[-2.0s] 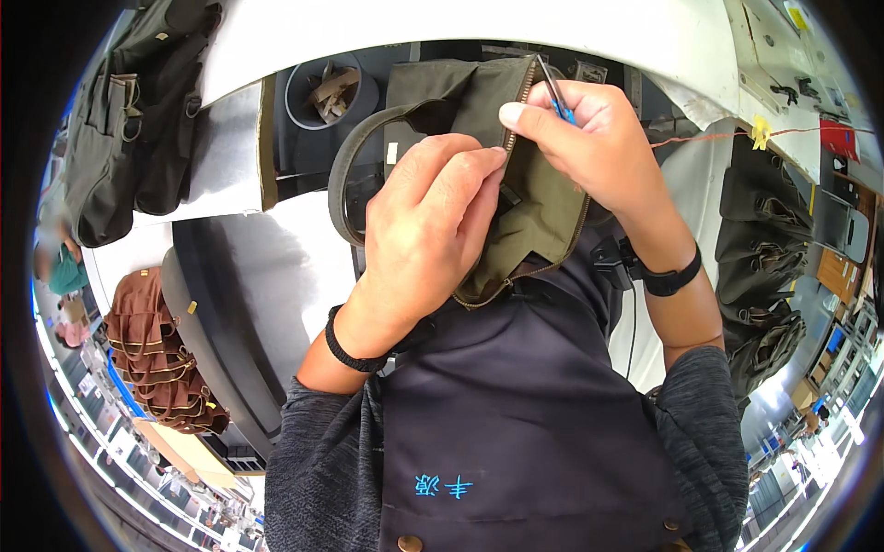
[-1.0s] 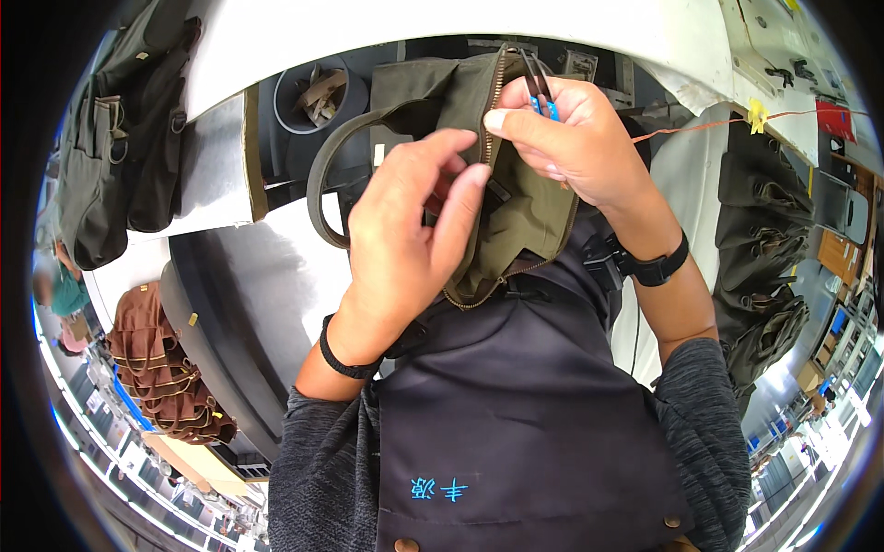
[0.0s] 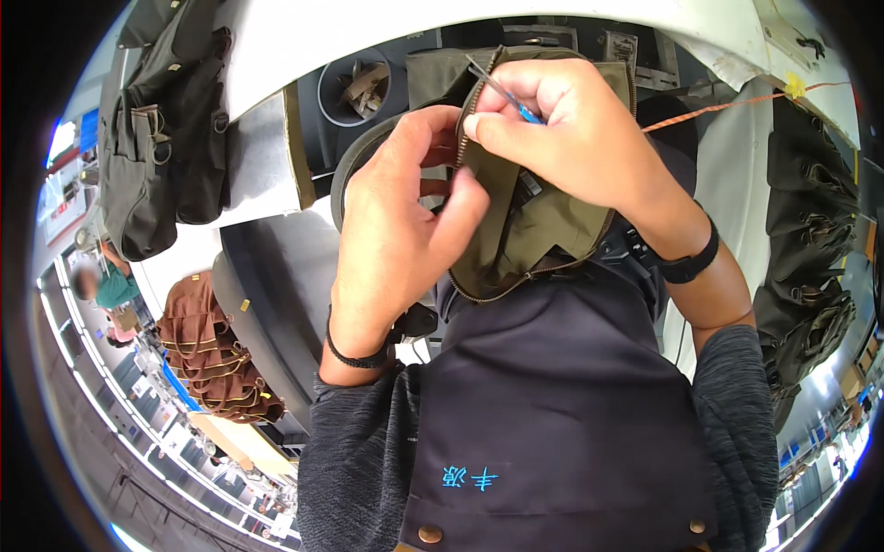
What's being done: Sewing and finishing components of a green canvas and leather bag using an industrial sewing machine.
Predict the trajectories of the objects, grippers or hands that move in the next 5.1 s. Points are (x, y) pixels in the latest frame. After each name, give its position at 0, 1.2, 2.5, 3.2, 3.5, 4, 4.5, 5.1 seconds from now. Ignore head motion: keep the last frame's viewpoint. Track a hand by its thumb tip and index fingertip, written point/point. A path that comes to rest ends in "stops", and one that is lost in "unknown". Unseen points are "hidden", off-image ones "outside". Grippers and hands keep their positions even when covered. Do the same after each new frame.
olive green canvas zipper bag: (508, 182) (179, 3) (221, 25) (279, 11) (289, 18) (291, 21) stops
blue-handled thread snips: (517, 105) hidden (578, 113) (529, 36) (495, 18) (502, 21) (492, 25) (488, 33)
left hand: (489, 173)/(461, 113) (121, 153)/(123, 114) (183, 154)/(239, 86) (316, 57)/(395, 3) (331, 60)/(405, 11) (329, 62)/(405, 20) (337, 62)/(411, 27) (359, 57)/(412, 42)

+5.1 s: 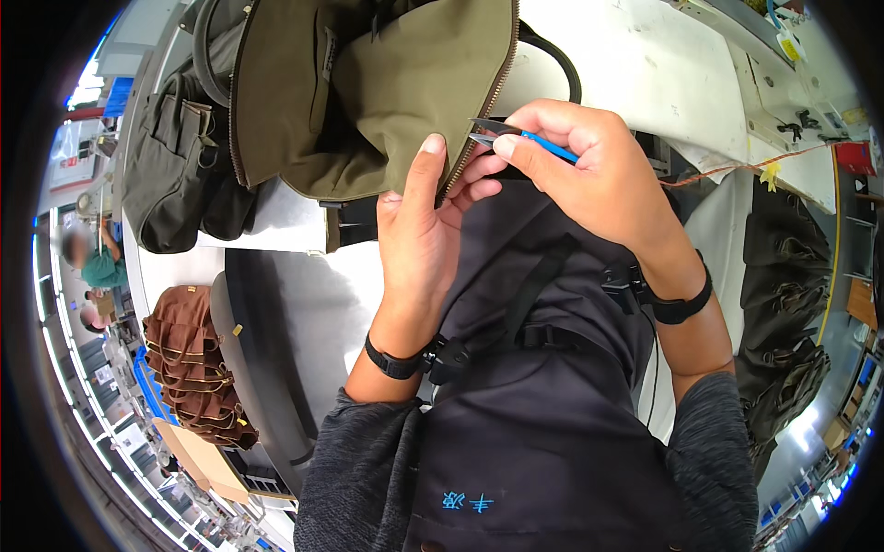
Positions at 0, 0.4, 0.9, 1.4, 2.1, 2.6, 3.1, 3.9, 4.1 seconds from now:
olive green canvas zipper bag: (370, 88) (365, 88) (359, 97) (363, 107) (373, 116) (384, 119) (389, 119) stops
blue-handled thread snips: (530, 141) (525, 139) (499, 136) (519, 146) (524, 146) (519, 154) (528, 150) (508, 145) (504, 147)
left hand: (427, 138)/(466, 133) (427, 133)/(467, 128) (424, 126)/(455, 116) (425, 128)/(451, 120) (445, 132)/(462, 129) (451, 129)/(469, 130) (444, 118)/(468, 120) (439, 121)/(476, 126) (438, 121)/(476, 127)
right hand: (507, 146)/(506, 150) (499, 140)/(495, 142) (487, 143)/(482, 152) (494, 146)/(491, 151) (497, 142)/(495, 152) (494, 162)/(504, 158) (497, 149)/(496, 153) (500, 154)/(494, 169) (497, 156)/(494, 173)

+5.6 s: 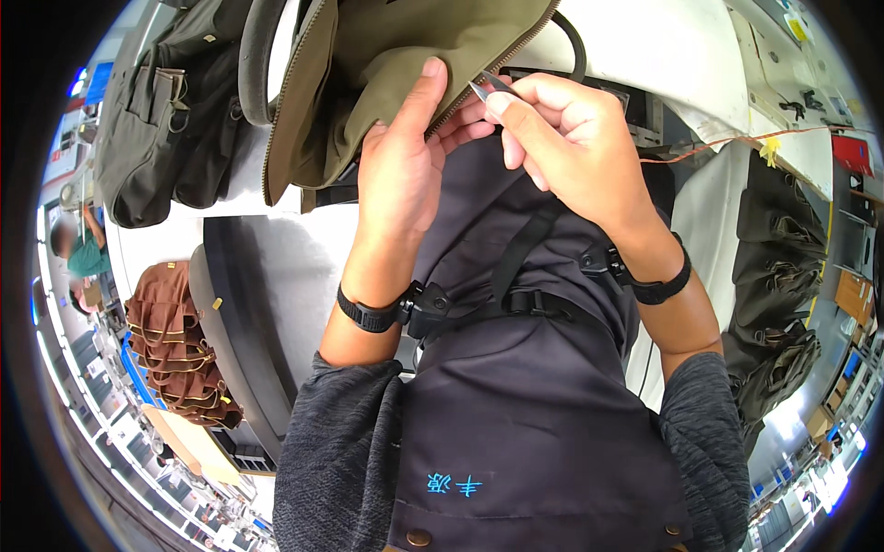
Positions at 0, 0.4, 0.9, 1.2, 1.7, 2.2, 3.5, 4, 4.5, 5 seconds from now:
olive green canvas zipper bag: (387, 69) (389, 68) (392, 68) (394, 69) (400, 69) (404, 67) stops
blue-handled thread snips: (500, 94) (502, 93) (499, 93) (501, 93) (488, 92) (506, 91) (505, 89) (530, 104) (506, 97) (510, 109)
left hand: (432, 60)/(477, 68) (432, 61)/(480, 67) (432, 63)/(478, 70) (438, 65)/(472, 69) (436, 62)/(470, 63) (447, 68)/(477, 71) (445, 77)/(467, 80) stops
right hand: (496, 102)/(492, 122) (497, 100)/(493, 124) (494, 99)/(486, 121) (495, 101)/(488, 120) (488, 106)/(492, 97) (504, 98)/(497, 120) (498, 101)/(505, 129) (508, 107)/(508, 124) (503, 100)/(497, 129) (503, 97)/(495, 127)

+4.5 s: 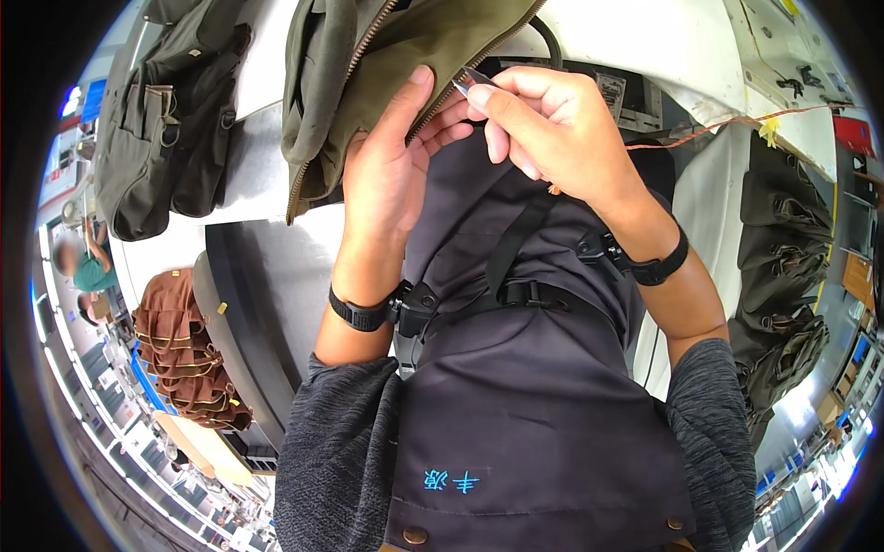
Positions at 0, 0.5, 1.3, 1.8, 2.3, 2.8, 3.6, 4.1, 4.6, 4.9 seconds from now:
olive green canvas zipper bag: (381, 72) (380, 69) (373, 73) (389, 53) outside outside outside outside outside hidden
blue-handled thread snips: (481, 87) (486, 99) (497, 91) (534, 73) (665, 48) (685, 33) (695, 54) (702, 56) (691, 58) (688, 54)
left hand: (416, 71)/(453, 71) (419, 71)/(454, 73) (406, 72)/(441, 70) (422, 67)/(457, 76) (317, 3)/(327, 19) outside/(216, 51) (269, 6)/outside outside outside unknown
right hand: (476, 91)/(474, 120) (477, 87)/(472, 119) (467, 92)/(476, 110) (531, 81)/(529, 108) (654, 47)/(644, 57) (676, 27)/(666, 36) (691, 36)/(680, 45) (698, 38)/(686, 46) (686, 51)/(676, 57) (682, 49)/(674, 53)

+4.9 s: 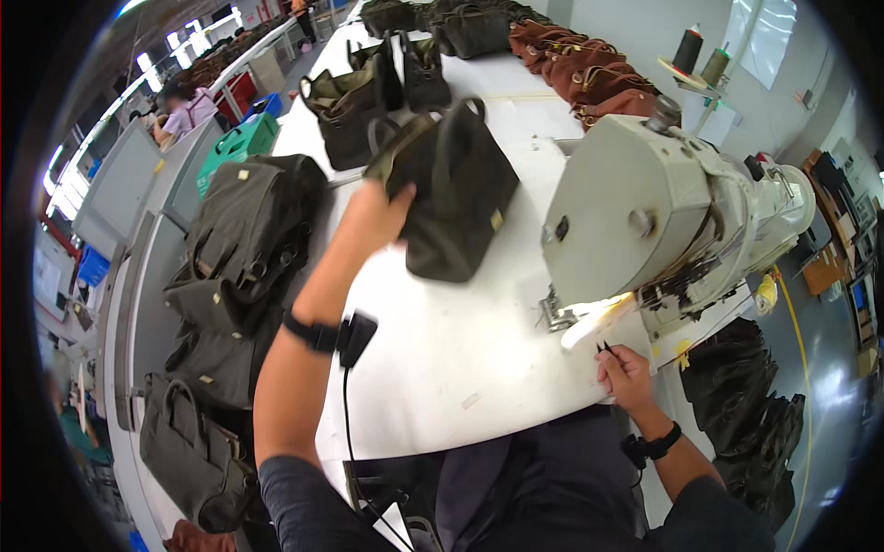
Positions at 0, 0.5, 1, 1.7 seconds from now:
olive green canvas zipper bag: (445, 190) (421, 96) hidden hidden
blue-handled thread snips: (608, 357) (614, 338) (620, 319) (610, 319)
left hand: (415, 184)/(397, 181) (441, 99)/(397, 87) (537, 339)/(525, 277) (551, 320)/(522, 307)
right hand: (603, 357)/(598, 362) (610, 384)/(609, 384) (612, 326)/(615, 312) (606, 327)/(609, 312)

